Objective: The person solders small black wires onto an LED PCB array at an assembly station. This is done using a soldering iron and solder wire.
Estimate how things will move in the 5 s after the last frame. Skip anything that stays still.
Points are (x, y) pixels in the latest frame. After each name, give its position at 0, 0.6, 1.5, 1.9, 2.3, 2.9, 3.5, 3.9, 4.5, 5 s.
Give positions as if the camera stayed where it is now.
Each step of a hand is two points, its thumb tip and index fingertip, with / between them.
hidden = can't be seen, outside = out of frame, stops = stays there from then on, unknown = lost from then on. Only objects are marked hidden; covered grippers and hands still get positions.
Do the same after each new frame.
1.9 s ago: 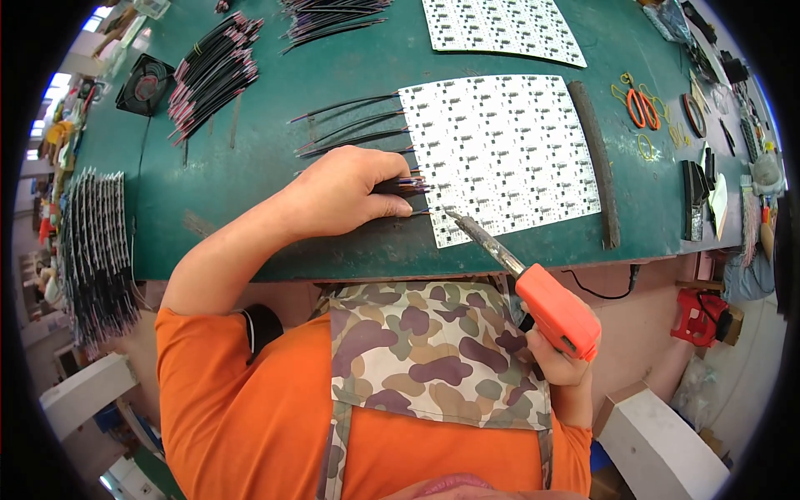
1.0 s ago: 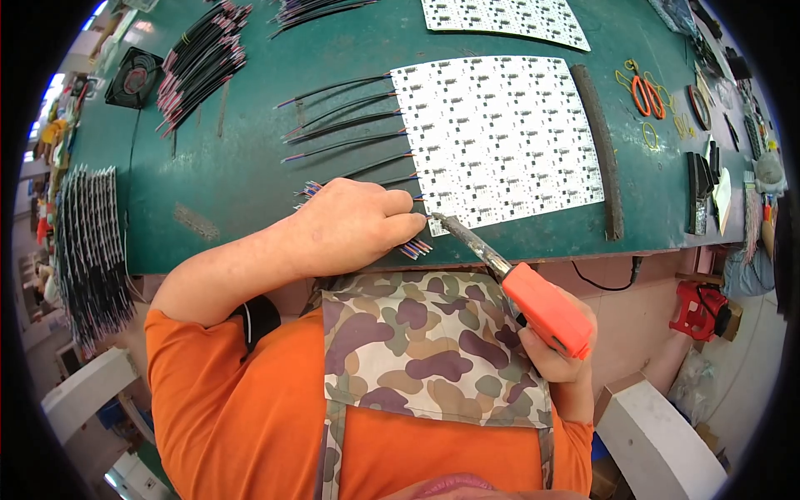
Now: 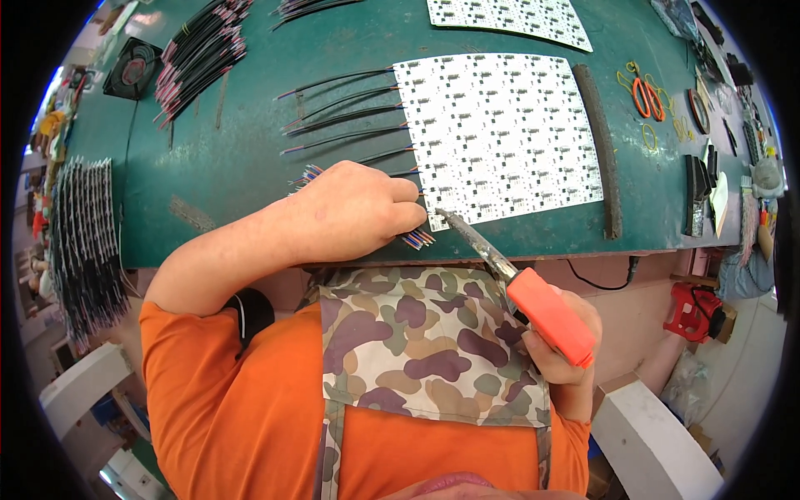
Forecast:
orange soldering gun: (534, 301) (525, 296) (529, 301) (531, 298) (539, 292) (582, 278) (610, 200) (608, 148) (605, 136) (613, 147)
bunch of black wires with blue and orange tips: (365, 207) (367, 209) (367, 214) (368, 218) (369, 221) (313, 141) (259, 47) hidden hidden hidden
left hand: (392, 228)/(414, 215) (394, 227)/(416, 216) (398, 232)/(417, 219) (399, 237)/(415, 220) (399, 240)/(416, 221) (341, 147)/(351, 135) (286, 22)/(288, 26) (335, 7)/outside (200, 96)/(208, 72) (195, 89)/(197, 73)
right hand: (529, 333)/(535, 298) (521, 325)/(535, 285) (526, 334)/(525, 307) (523, 333)/(527, 299) (528, 335)/(533, 306) (560, 324)/(569, 282) (596, 247)/(604, 198) (597, 195)/(600, 150) (593, 174)/(595, 136) (600, 180)/(604, 144)

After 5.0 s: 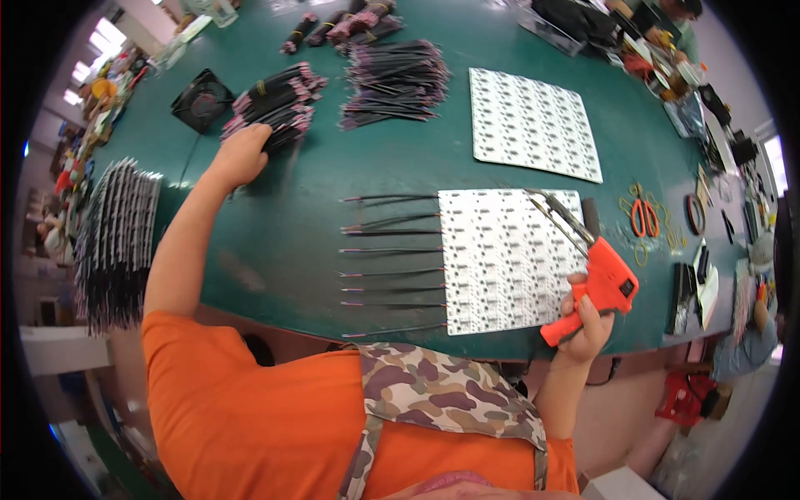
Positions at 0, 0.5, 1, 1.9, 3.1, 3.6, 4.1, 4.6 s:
orange soldering gun: (602, 269) (603, 269) (602, 266) (615, 269) (544, 255) (554, 257) (550, 253) (544, 258)
bunch of black wires with red and white tips: (265, 145) (241, 122) (287, 134) (409, 181) (411, 196) (411, 194) (414, 191) (414, 187)
left hand: (262, 150)/(266, 135) (262, 114)/(256, 108) (292, 107)/(290, 98) (427, 197)/(452, 181) (428, 216)/(451, 203) (428, 215)/(451, 202) (423, 214)/(451, 204) (421, 211)/(450, 204)
right hand: (587, 297)/(597, 265) (587, 295)/(596, 266) (586, 294)/(595, 265) (601, 307)/(607, 265) (541, 294)/(542, 265) (548, 297)/(551, 262) (546, 291)/(546, 262) (541, 296)/(541, 269)

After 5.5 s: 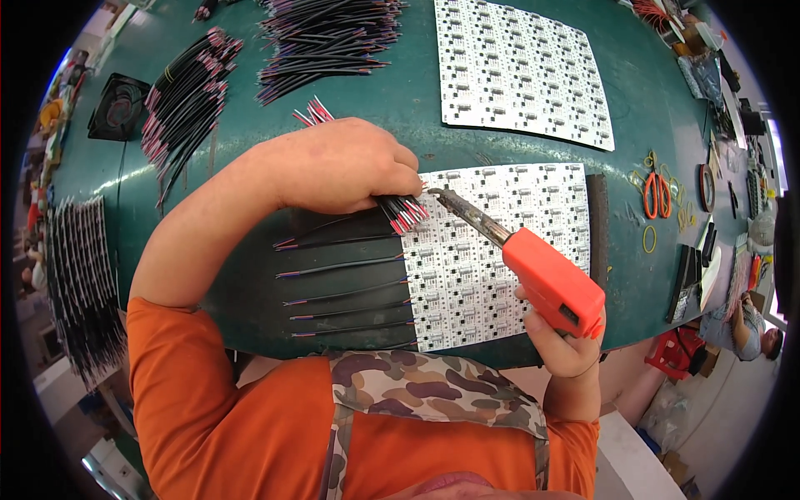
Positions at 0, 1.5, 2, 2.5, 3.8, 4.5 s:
orange soldering gun: (538, 269) (559, 271) (571, 268) (588, 269) (538, 279) (547, 281)
bunch of black wires with red and white tips: (362, 167) (345, 96) (222, 51) (244, 69) (356, 208) (357, 202)
left hand: (375, 200)/(414, 191) (384, 129)/(358, 111) outside (251, 18)/(266, 3) (393, 223)/(404, 214) (383, 222)/(414, 208)
right hand: (529, 320)/(532, 285) (549, 322)/(553, 286) (556, 318)/(570, 272) (569, 317)/(585, 268) (532, 326)/(533, 296) (539, 328)/(545, 282)

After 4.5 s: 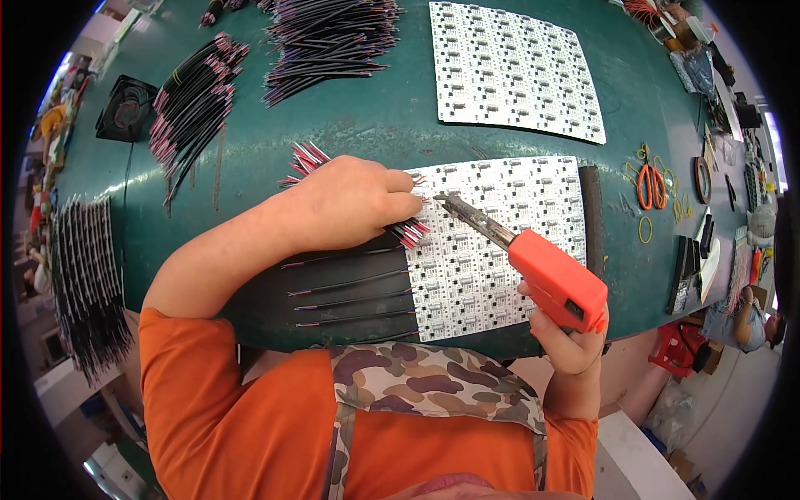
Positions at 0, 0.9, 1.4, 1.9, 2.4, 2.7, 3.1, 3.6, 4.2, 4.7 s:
orange soldering gun: (542, 269) (542, 274) (536, 271) (550, 274) (531, 279) (531, 280) (521, 286) (521, 286) (549, 290) (572, 293)
bunch of black wires with red and white tips: (359, 197) (360, 197) (360, 196) (361, 196) (359, 194) (361, 191) (360, 193) (360, 193) (360, 194) (227, 115)
left hand: (383, 216)/(413, 202) (383, 219)/(411, 203) (383, 220)/(413, 203) (383, 220)/(411, 202) (380, 214)/(411, 204) (385, 212)/(413, 203) (386, 213)/(412, 204) (387, 211)/(411, 204) (387, 211)/(413, 202) (251, 81)/(258, 76)
right hand: (537, 315)/(541, 270) (532, 322)/(531, 292) (532, 319)/(533, 284) (539, 322)/(541, 289) (531, 324)/(529, 291) (528, 325)/(530, 291) (521, 327)/(528, 281) (521, 324)/(534, 277) (537, 336)/(548, 291) (557, 336)/(565, 300)

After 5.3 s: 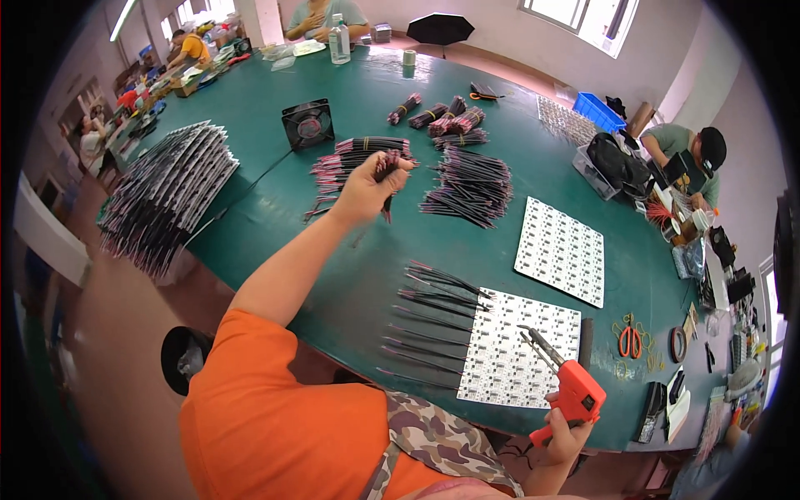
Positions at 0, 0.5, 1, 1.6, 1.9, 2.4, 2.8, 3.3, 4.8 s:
orange soldering gun: (572, 384) (566, 379) (603, 364) (593, 267) (593, 276) (628, 351) (631, 387) (570, 383) (545, 387)
bunch of black wires with red and white tips: (386, 182) (396, 197) (418, 177) (535, 242) (524, 228) (467, 201) (454, 278) (446, 304) (447, 306)
left hand: (402, 170)/(406, 165) (413, 183)/(410, 181) (441, 153)/(437, 157) (563, 212)/(560, 215) (540, 181)/(535, 189) (497, 196)/(499, 186) (466, 289)/(488, 280) (459, 325)/(478, 321) (463, 324)/(480, 322)
right hand: (555, 411)/(568, 386) (551, 404)/(565, 378) (602, 384)/(596, 356) (547, 288)/(606, 267) (571, 300)/(617, 279) (602, 372)/(620, 349) (609, 411)/(620, 379) (554, 409)/(564, 383) (531, 413)/(542, 388)

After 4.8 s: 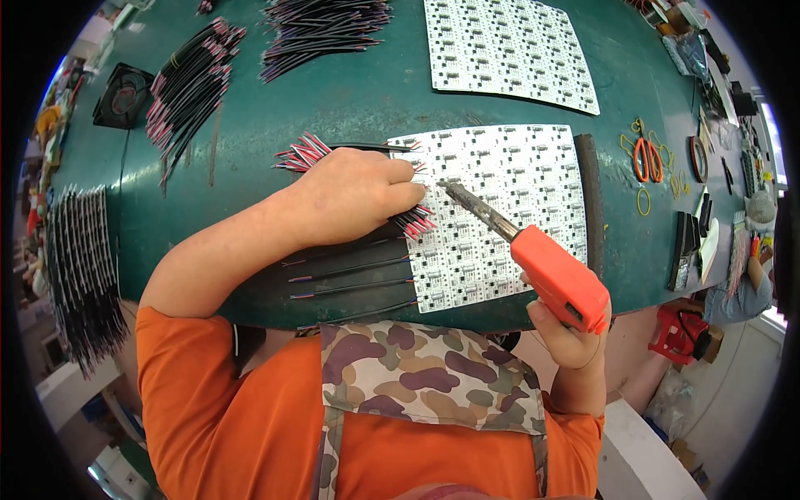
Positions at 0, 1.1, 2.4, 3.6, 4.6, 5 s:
orange soldering gun: (545, 266) (549, 271) (534, 268) (567, 272) (560, 271) (563, 265)
bunch of black wires with red and white tips: (358, 189) (358, 189) (359, 191) (353, 154) (359, 168) (234, 52)
left hand: (394, 201)/(417, 189) (395, 204)/(418, 191) (398, 208)/(419, 194) (383, 169)/(401, 159) (379, 177)/(396, 158) outside/(271, 5)
right hand: (532, 309)/(539, 270) (533, 312)/(544, 271) (524, 310)/(532, 272) (553, 311)/(563, 275) (550, 314)/(556, 276) (554, 311)/(559, 270)

